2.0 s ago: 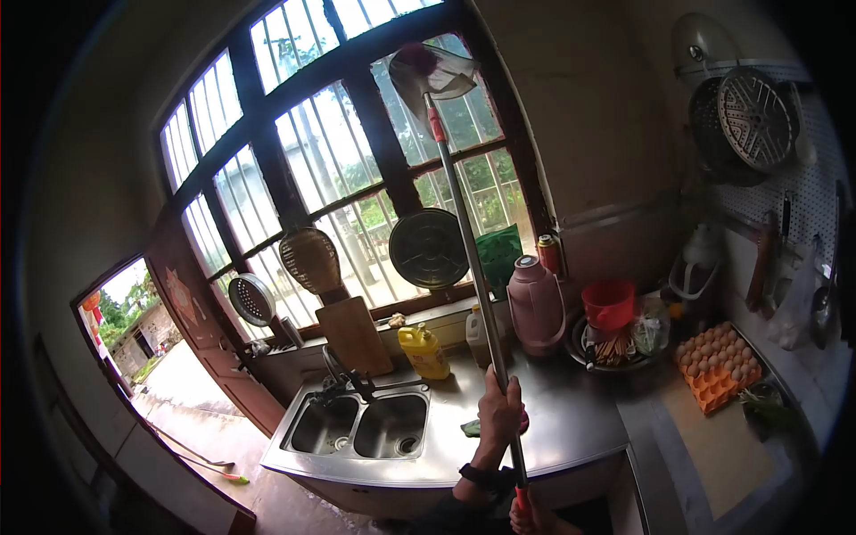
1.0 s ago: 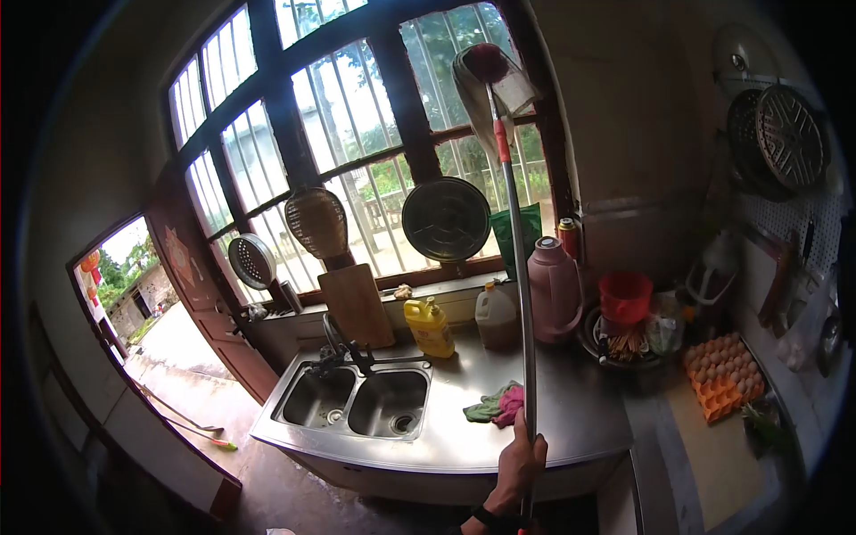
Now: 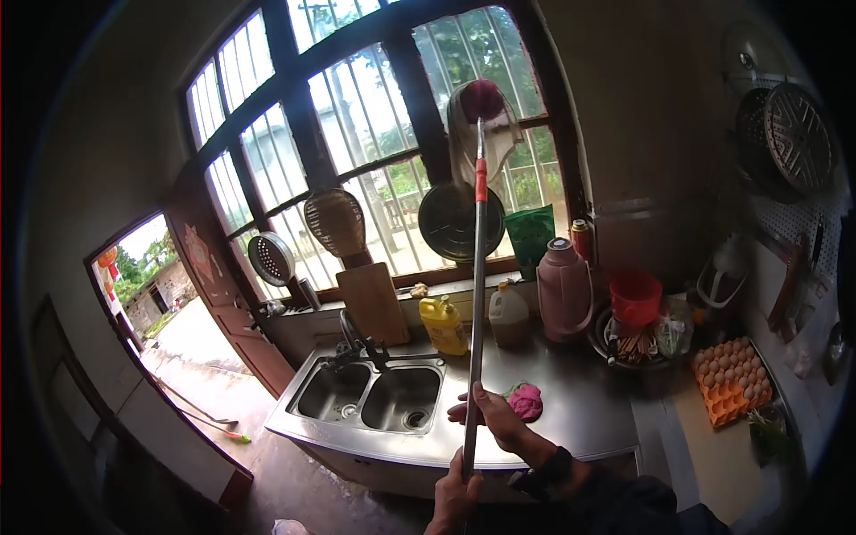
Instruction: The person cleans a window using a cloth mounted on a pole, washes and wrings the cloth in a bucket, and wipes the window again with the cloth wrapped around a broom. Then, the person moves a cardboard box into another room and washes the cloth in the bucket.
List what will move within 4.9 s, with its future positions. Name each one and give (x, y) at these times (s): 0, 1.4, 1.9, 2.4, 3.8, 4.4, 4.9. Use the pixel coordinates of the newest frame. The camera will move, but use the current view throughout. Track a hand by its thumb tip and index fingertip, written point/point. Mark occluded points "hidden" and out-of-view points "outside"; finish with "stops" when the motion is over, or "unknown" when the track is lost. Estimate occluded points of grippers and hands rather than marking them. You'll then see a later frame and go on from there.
long-handled pink and red duster broom: (479, 267) (214, 298) (209, 281) (211, 305) (226, 309) (231, 274) (243, 315)
grey-white cleaning cloth: (479, 134) (210, 183) (191, 210) (205, 237) (217, 228) (222, 188) (249, 212)
left hand: (479, 473)/(460, 448) (272, 492)/(272, 489) (247, 385)/(258, 383) (242, 412)/(255, 414) (258, 416)/(264, 426) (252, 421)/(256, 426) (247, 465)/(249, 470)
right hand: (481, 388)/(462, 399) (220, 362)/(221, 361) (229, 344)/(232, 334) (229, 379)/(233, 376) (234, 355)/(235, 362) (237, 350)/(234, 360) (236, 366)/(231, 378)

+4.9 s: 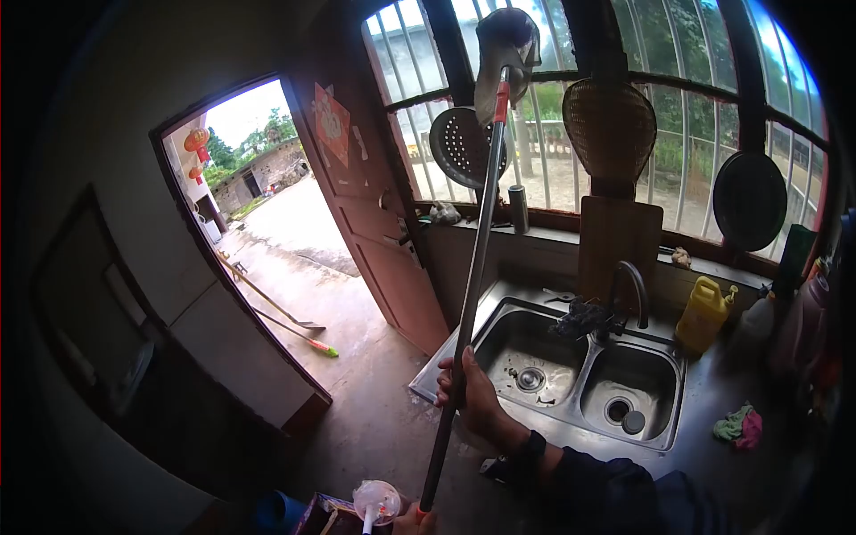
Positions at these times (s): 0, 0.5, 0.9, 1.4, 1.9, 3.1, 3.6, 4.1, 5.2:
long-handled pink and red duster broom: (481, 234) (406, 313) (243, 429) (318, 504) outside (262, 519) (254, 501) (203, 422) (188, 353)
grey-white cleaning cloth: (506, 56) (384, 187) (314, 288) (271, 365) (243, 443) (223, 478) (289, 513) stops
left hand: (432, 511)/(428, 514) outside outside outside outside outside (310, 530)/outside (293, 453)/(297, 459) (250, 429)/(253, 435)
right hand: (471, 348)/(442, 367) (413, 427)/(403, 447) (329, 518)/(320, 515) (304, 530)/outside outside (269, 531)/(275, 533) (249, 501)/(255, 505) (192, 381)/(198, 392) (172, 349)/(176, 354)

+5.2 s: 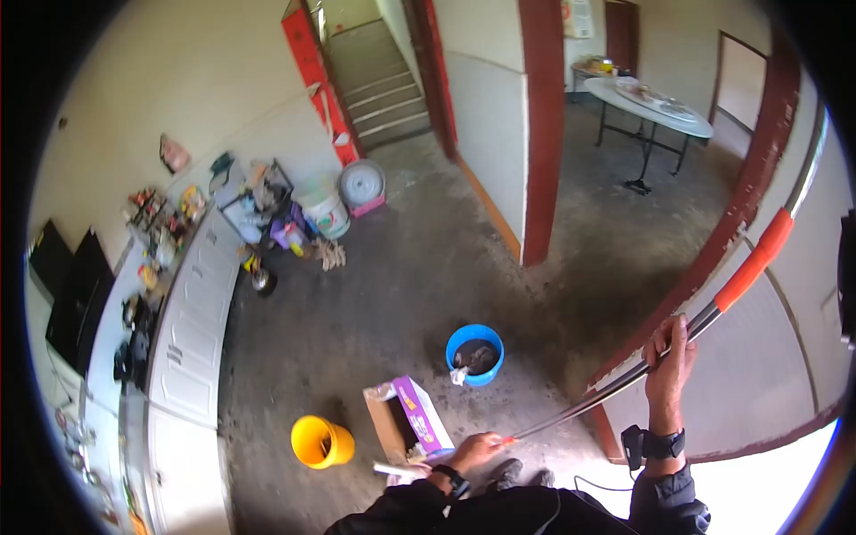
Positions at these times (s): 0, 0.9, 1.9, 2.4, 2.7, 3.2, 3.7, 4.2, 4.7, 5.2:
long-handled pink and red duster broom: (689, 332) (546, 416) outside outside outside outside outside (404, 484) (541, 363) (558, 312)
left hand: (503, 448)/(498, 442) outside outside outside outside outside outside outside (487, 496)/(476, 502) (490, 422)/(479, 426)
right hand: (681, 318)/(667, 334) (534, 390)/(538, 408) outside outside outside outside outside (386, 518)/(388, 510) (532, 360)/(528, 371) (551, 315)/(550, 321)

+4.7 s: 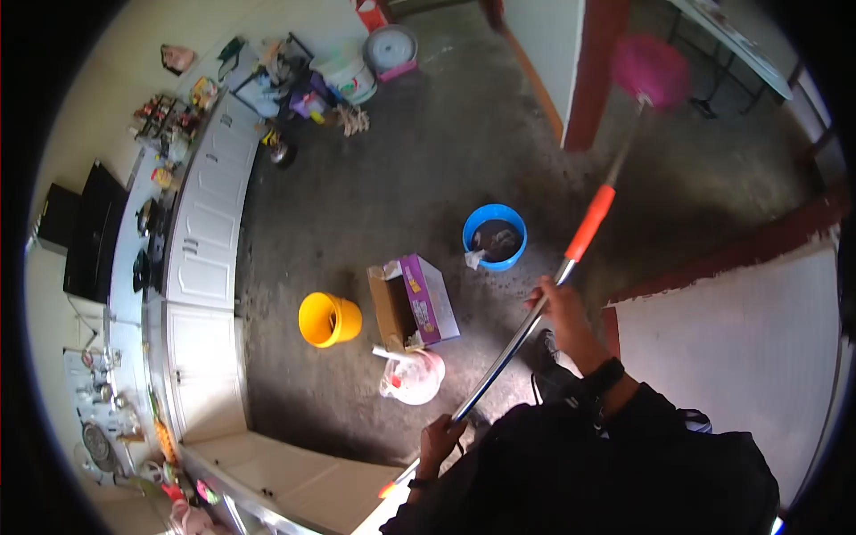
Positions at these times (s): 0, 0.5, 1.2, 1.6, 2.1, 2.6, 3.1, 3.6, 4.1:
long-handled pink and red duster broom: (558, 281) (591, 218) (586, 162) (558, 179) (455, 229) (388, 389) outside outside outside
left hand: (465, 421)/(453, 424) (483, 339)/(470, 341) (487, 240)/(477, 238) (518, 319)/(511, 323) (483, 355)/(469, 355) (414, 398)/(404, 404) outside outside outside
right hand: (545, 279)/(538, 290) (583, 220)/(580, 227) (588, 161)/(583, 172) (548, 166)/(550, 174) (438, 244)/(439, 252) (400, 386)/(384, 392) (391, 303)/(393, 307) (407, 422)/(410, 418) (411, 499)/(415, 497)

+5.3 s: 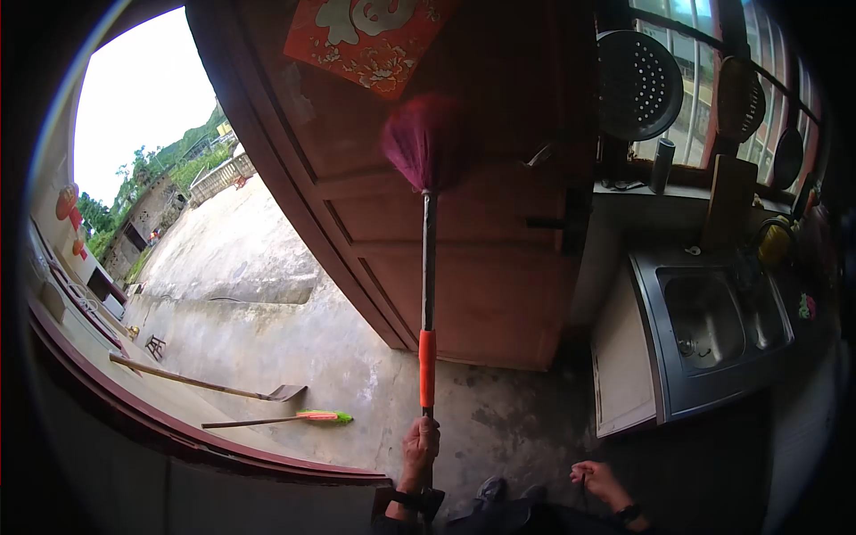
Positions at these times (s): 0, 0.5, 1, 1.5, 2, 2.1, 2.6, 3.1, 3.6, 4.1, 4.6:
long-handled pink and red duster broom: (427, 408) (428, 421) (361, 392) (273, 358) (240, 386) (250, 399) (242, 404) (246, 408) (250, 408) (245, 403) (245, 403)
left hand: (425, 419)/(436, 430) (429, 430)/(426, 445) (363, 392)/(366, 400) (273, 348)/(271, 351) (239, 367)/(238, 371) (245, 382)/(245, 387) (230, 388)/(233, 393) (235, 394)/(236, 399) (243, 397)/(242, 405) (432, 441)/(440, 445) (417, 409)/(424, 410)
right hand: (575, 470)/(573, 469) (597, 467)/(592, 468) (569, 429)/(566, 432) (456, 366)/(459, 370) (396, 312)/(399, 316) (384, 312)/(387, 317) (323, 323)/(327, 327) (290, 339)/(296, 343) (249, 360)/(247, 364) (268, 377)/(271, 379) (308, 415)/(312, 417)

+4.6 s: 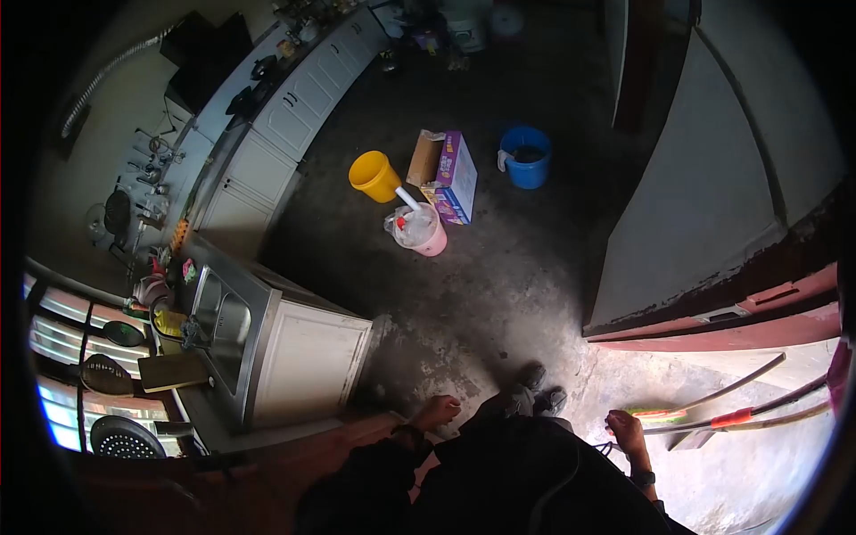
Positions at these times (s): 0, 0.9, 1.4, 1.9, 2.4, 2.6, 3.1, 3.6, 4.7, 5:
purple cardboard box: (444, 175) (444, 175) (444, 175) (444, 175) (447, 179) (449, 179) (445, 118) (556, 50) (658, 91) (676, 95)
left hand: (459, 408)/(458, 405) (380, 334)/(383, 335) (387, 286)/(389, 288) (397, 183)/(397, 183) (419, 180)/(412, 179) (422, 180)/(419, 179) (424, 108)/(418, 109) (526, 22)/(526, 21) (632, 38)/(643, 38) (649, 45)/(657, 44)
right hand: (611, 419)/(610, 417) (498, 271)/(505, 271) (473, 186)/(477, 190) (517, 167)/(520, 172) (504, 200)/(506, 208) (504, 196)/(506, 205) (532, 174)/(535, 171) (578, 72)/(578, 82) (644, 79)/(644, 86) (666, 78)/(666, 85)

